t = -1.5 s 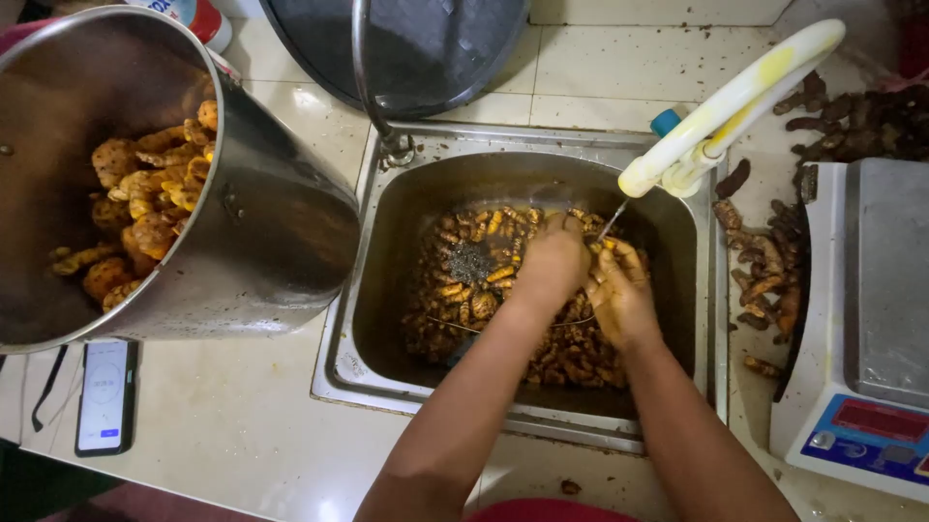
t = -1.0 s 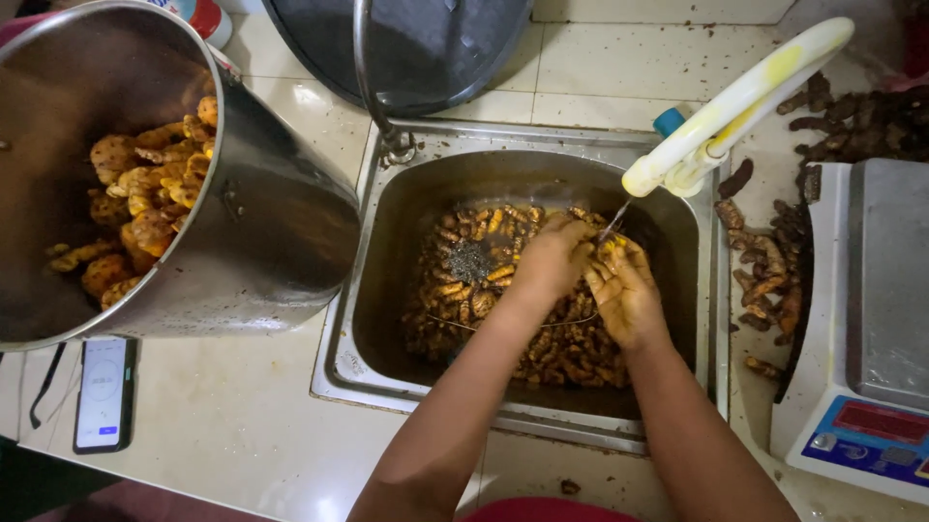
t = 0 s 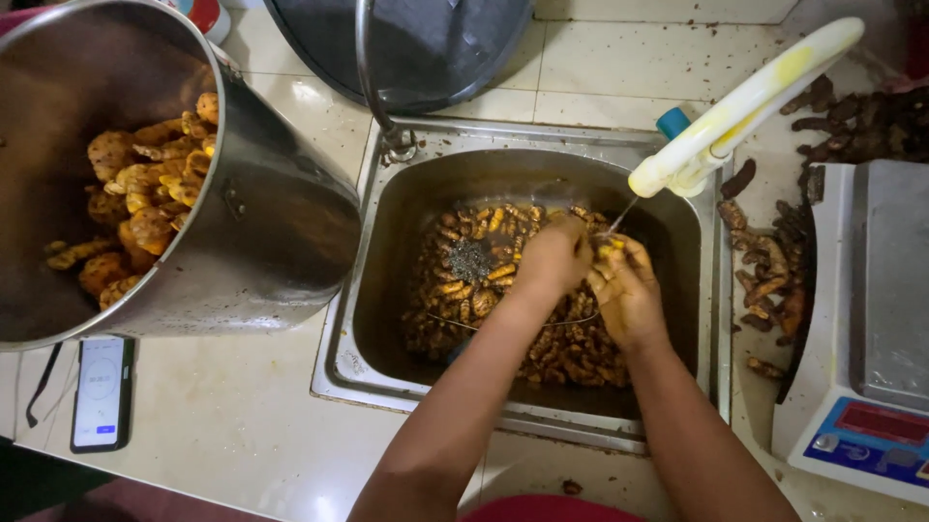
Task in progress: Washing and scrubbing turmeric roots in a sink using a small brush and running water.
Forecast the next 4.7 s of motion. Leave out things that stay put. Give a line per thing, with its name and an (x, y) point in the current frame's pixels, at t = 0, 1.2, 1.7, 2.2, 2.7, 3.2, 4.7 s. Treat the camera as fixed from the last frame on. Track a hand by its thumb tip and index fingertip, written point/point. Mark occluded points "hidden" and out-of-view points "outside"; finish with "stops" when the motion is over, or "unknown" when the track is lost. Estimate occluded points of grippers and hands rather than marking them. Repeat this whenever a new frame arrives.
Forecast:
left hand: (589, 256)/(582, 244) (594, 255)/(595, 248) (593, 254)/(594, 246) (586, 250)/(594, 246) (591, 239)/(593, 228) (588, 246)/(590, 242) (605, 254)/(592, 241)
right hand: (610, 245)/(614, 234) (613, 253)/(628, 247) (612, 257)/(629, 253) (616, 254)/(630, 248) (597, 258)/(611, 232) (604, 266)/(620, 238) (603, 273)/(621, 237)

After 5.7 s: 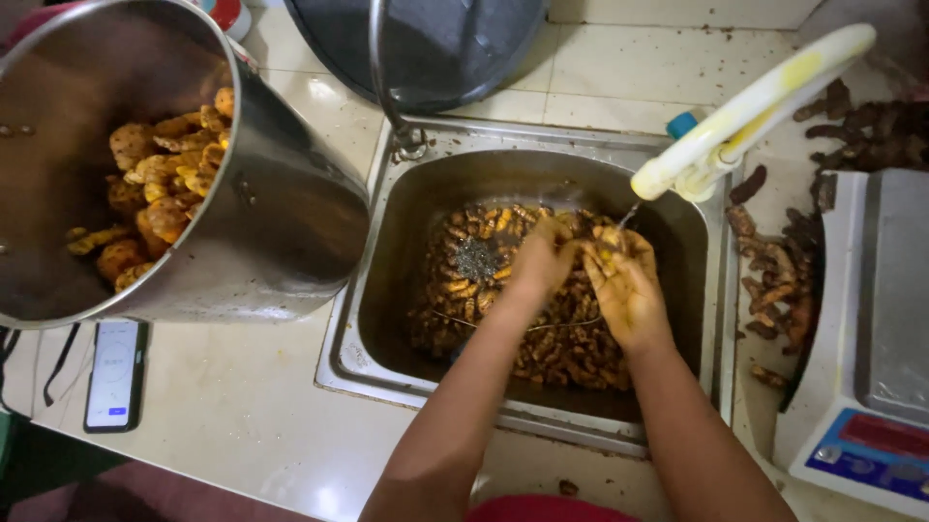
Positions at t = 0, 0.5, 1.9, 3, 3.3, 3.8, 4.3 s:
left hand: (580, 252)/(572, 242) (592, 254)/(592, 236) (612, 258)/(604, 238) (608, 270)/(591, 248) (609, 260)/(604, 246) (604, 256)/(599, 247) (607, 263)/(605, 249)

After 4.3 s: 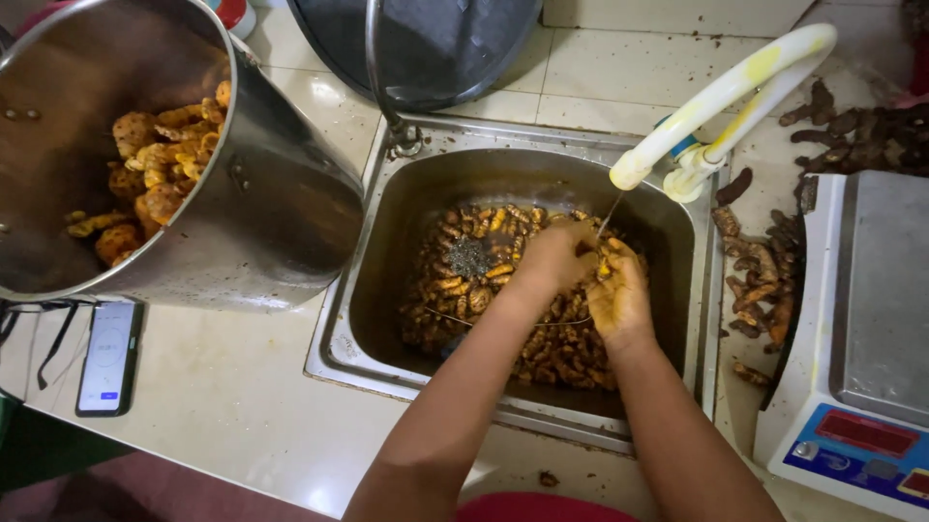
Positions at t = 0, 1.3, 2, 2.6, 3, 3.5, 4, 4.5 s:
left hand: (595, 261)/(593, 248) (569, 238)/(572, 233) (611, 256)/(608, 247) (602, 258)/(600, 246) (607, 253)/(593, 244) (611, 262)/(611, 253) (600, 260)/(603, 261) (602, 261)/(595, 250)
right hand: (610, 255)/(613, 244) (626, 259)/(621, 240) (621, 257)/(622, 237) (622, 260)/(625, 238) (616, 261)/(625, 247) (632, 255)/(630, 242) (637, 250)/(626, 236) (630, 242)/(600, 239)

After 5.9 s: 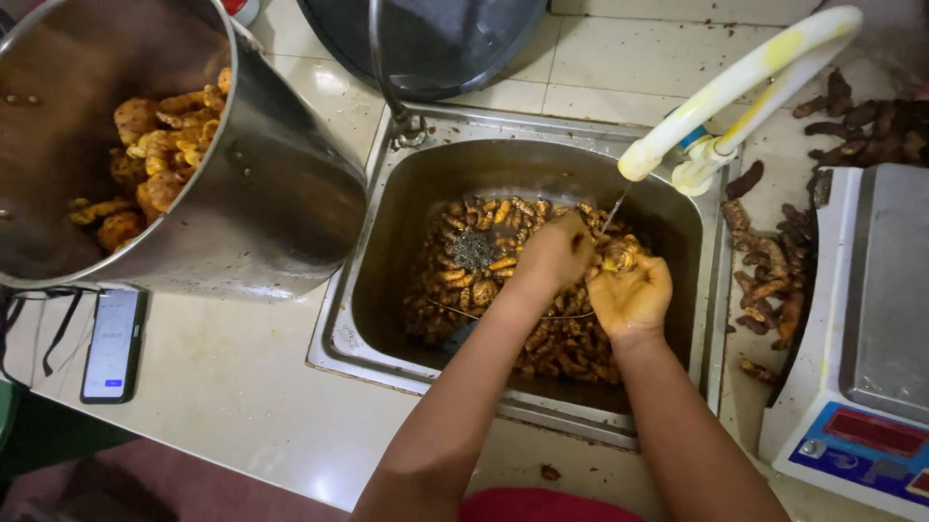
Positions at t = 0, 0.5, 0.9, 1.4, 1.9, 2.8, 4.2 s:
blue scrub brush: (460, 336) (460, 336) (460, 336) (460, 336) (509, 292) (589, 239) (483, 289)
left hand: (591, 248)/(585, 239) (611, 271)/(602, 236) (599, 265)/(597, 245) (532, 242)/(533, 223) (518, 294)/(512, 277) (589, 260)/(584, 230) (596, 265)/(598, 253)
right hand: (641, 248)/(632, 245) (638, 236)/(604, 232) (630, 242)/(616, 230) (630, 240)/(614, 235) (621, 242)/(610, 232) (623, 242)/(616, 242) (614, 248)/(612, 242)

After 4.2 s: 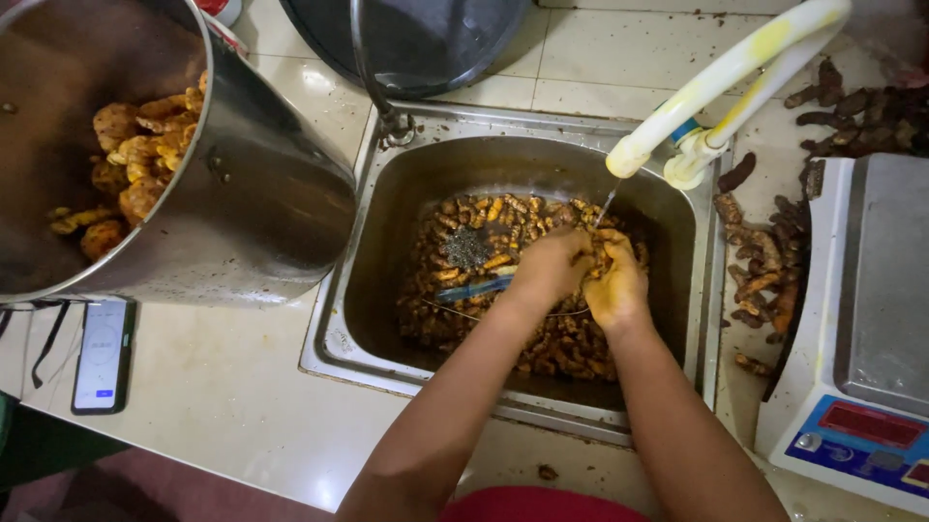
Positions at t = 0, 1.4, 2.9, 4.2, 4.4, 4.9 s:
knobby turmeric root: (599, 255) (600, 257) (556, 270) (569, 236) (591, 240) (602, 245)
teal tap handle: (682, 129) (682, 129) (682, 129) (682, 129) (670, 113) (680, 122)
left hand: (590, 261)/(592, 248) (588, 288)/(601, 250) (537, 273)/(525, 287) (579, 239)/(589, 216) (585, 216)/(591, 217) (598, 206)/(613, 219)
right hand: (609, 243)/(607, 237) (583, 248)/(588, 247) (571, 256)/(552, 254) (605, 210)/(589, 190) (600, 157)/(607, 128) (652, 118)/(677, 89)

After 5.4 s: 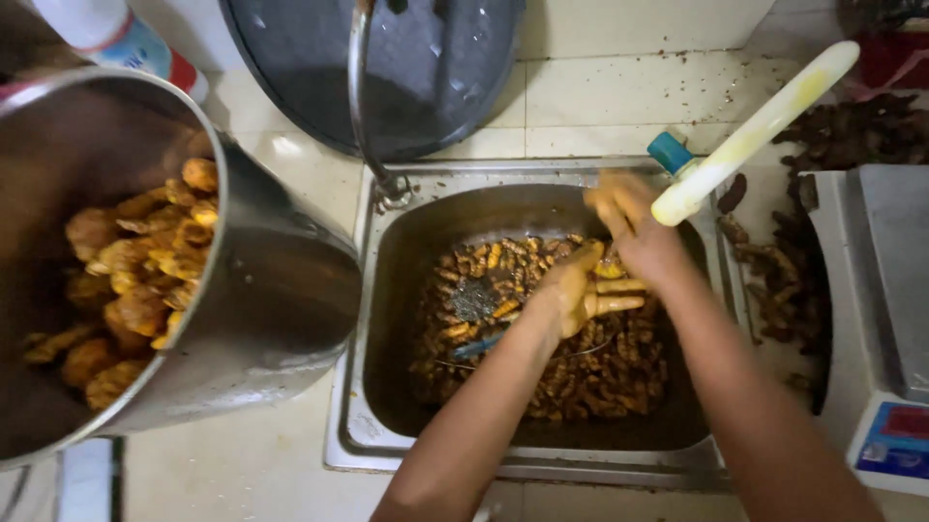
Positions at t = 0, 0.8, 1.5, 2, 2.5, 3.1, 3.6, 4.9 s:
knobby turmeric root: (610, 267) (605, 277) (627, 294) (592, 288) (609, 294) (601, 289) (604, 298) (577, 302)
blue scrub brush: (482, 344) (522, 318) (611, 288) (580, 266) (591, 303) (580, 296) (583, 302) (533, 273)
left hand: (598, 244)/(608, 245) (510, 320)/(527, 279) (615, 331)/(617, 279) (590, 298)/(583, 252) (599, 330)/(594, 289) (594, 326)/(585, 280) (594, 337)/(590, 295) (547, 297)/(532, 264)
right hand: (599, 205)/(598, 202) (633, 261)/(589, 264) (601, 274)/(621, 268) (593, 263)/(573, 277) (623, 253)/(593, 268) (607, 260)/(592, 268) (613, 263)/(596, 271) (580, 271)/(580, 271)

